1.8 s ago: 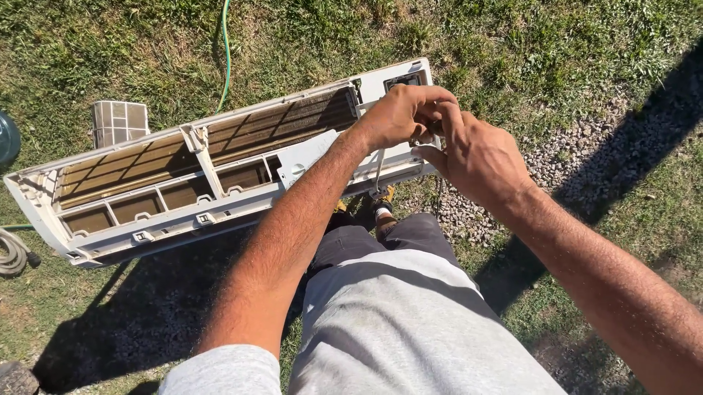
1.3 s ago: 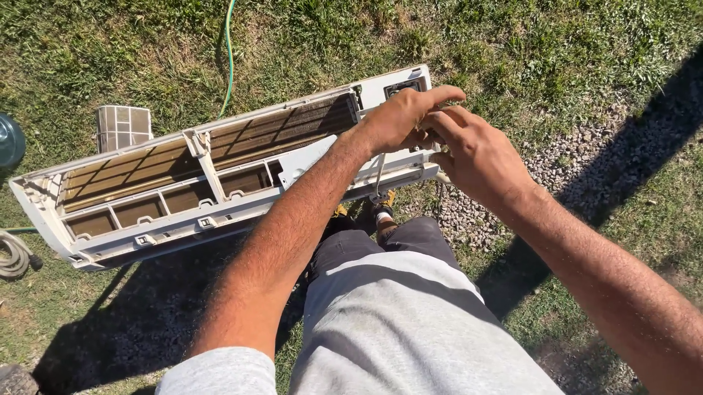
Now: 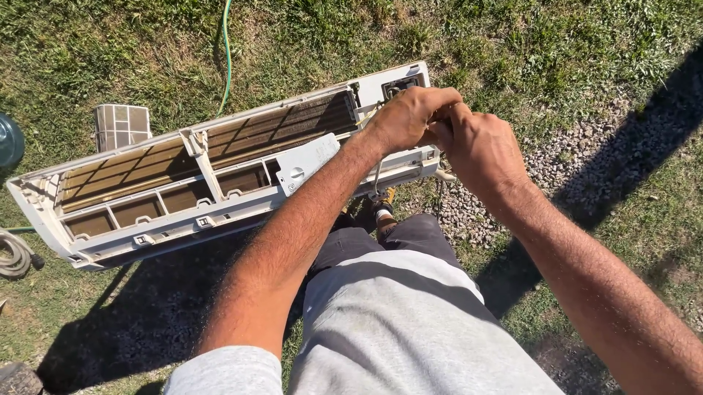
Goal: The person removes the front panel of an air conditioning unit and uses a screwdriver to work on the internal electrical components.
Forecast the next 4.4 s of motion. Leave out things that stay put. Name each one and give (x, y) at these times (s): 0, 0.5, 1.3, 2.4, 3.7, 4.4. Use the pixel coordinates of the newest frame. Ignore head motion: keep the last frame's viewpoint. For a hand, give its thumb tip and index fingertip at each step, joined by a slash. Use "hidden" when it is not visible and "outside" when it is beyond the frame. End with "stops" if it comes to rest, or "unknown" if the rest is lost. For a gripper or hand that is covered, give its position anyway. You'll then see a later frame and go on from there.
long screwdriver with red and black handle: hidden hidden (436, 127) (451, 135) (443, 134) (439, 137)
left hand: (440, 114)/(463, 110) (438, 126)/(466, 114) (451, 155)/(476, 102) (354, 228)/(354, 217) (332, 235)/(331, 226) (330, 234)/(329, 225)
right hand: (433, 126)/(450, 131) (437, 130)/(455, 141) (445, 147)/(442, 144) (461, 147)/(466, 154) (460, 137)/(472, 155) (452, 137)/(465, 157)

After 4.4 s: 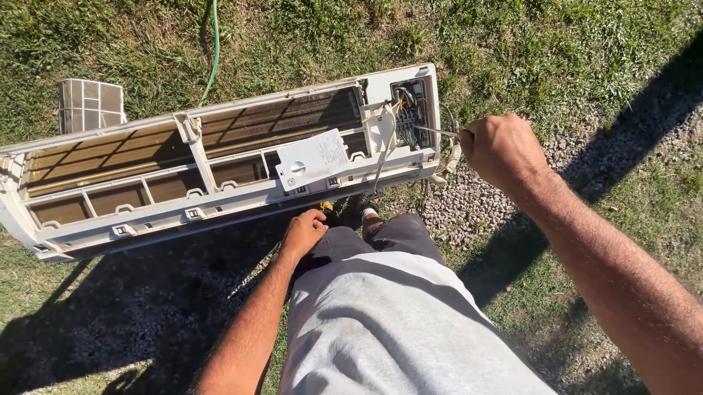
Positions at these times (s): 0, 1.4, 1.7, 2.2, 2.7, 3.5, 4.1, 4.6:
long screwdriver with red and black handle: (454, 135) (446, 133) (442, 133) (457, 133) (454, 133) (433, 134) (458, 127) (446, 130)
right hand: (467, 136)/(478, 157) (437, 149)/(454, 132) (446, 140)/(455, 136) (463, 133)/(459, 137) (465, 145)/(459, 142) (456, 149)/(447, 148) (471, 135)/(477, 144) (455, 136)/(469, 139)

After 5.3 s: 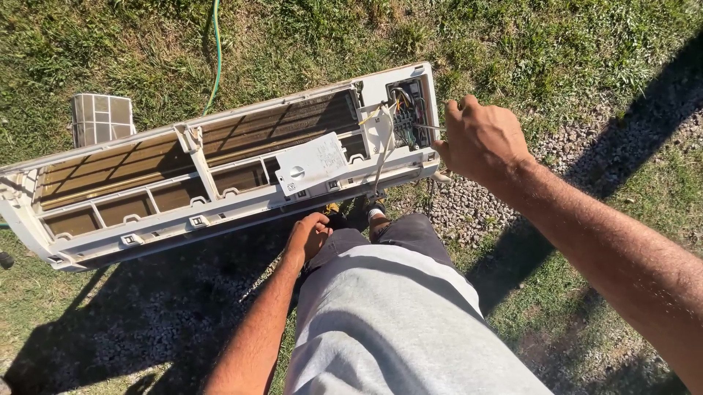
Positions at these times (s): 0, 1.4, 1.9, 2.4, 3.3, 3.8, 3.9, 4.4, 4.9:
long screwdriver with red and black handle: (442, 128) (505, 189) (513, 194) (502, 202) (428, 182) (416, 185) (414, 187) (463, 210) (444, 240)
long white power cable: hidden (436, 121) (436, 121) (436, 121) (436, 121) (435, 117) (432, 116) (430, 155) (440, 133)
left hand: (330, 231)/(328, 222) (420, 141)/(419, 145) (423, 136)/(418, 139) (433, 143)/(425, 142) (366, 246)/(361, 241) (350, 253)/(345, 249) (344, 254)/(338, 249) (333, 258)/(329, 254) (361, 238)/(359, 234)
right hand: (447, 145)/(448, 127) (495, 216)/(490, 210) (504, 219)/(499, 212) (480, 222)/(485, 221) (412, 179)/(402, 176) (400, 187)/(400, 188) (401, 191)/(402, 192) (468, 215)/(468, 206) (441, 238)/(441, 260)

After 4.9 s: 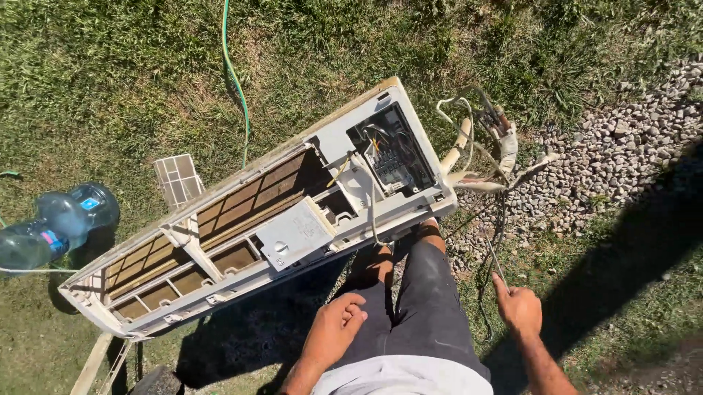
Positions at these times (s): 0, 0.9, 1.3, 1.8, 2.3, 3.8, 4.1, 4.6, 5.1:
long screwdriver with red and black handle: (500, 274) (394, 177) (406, 126) (415, 164) (352, 180) (435, 166) (438, 166) (410, 179) (498, 111)
short gray sleeved cable with connector: (372, 195) (373, 174) (374, 143) (381, 165) (359, 189) (397, 168) (401, 177) (385, 190) (434, 123)
left hand: (364, 312)/(365, 303) (373, 199)/(375, 192) (344, 191)/(335, 178) (343, 152)/(347, 151) (357, 143)/(345, 146) (359, 148)/(361, 148) (361, 148)/(362, 148) (371, 143)/(367, 148) (354, 159)/(348, 144)
right hand: (494, 273)/(499, 300) (378, 193)/(366, 192) (382, 142)/(371, 152) (387, 173)/(374, 175) (349, 207)/(341, 197) (401, 185)/(388, 163) (399, 192)/(385, 172) (382, 215)/(369, 187) (452, 142)/(452, 135)

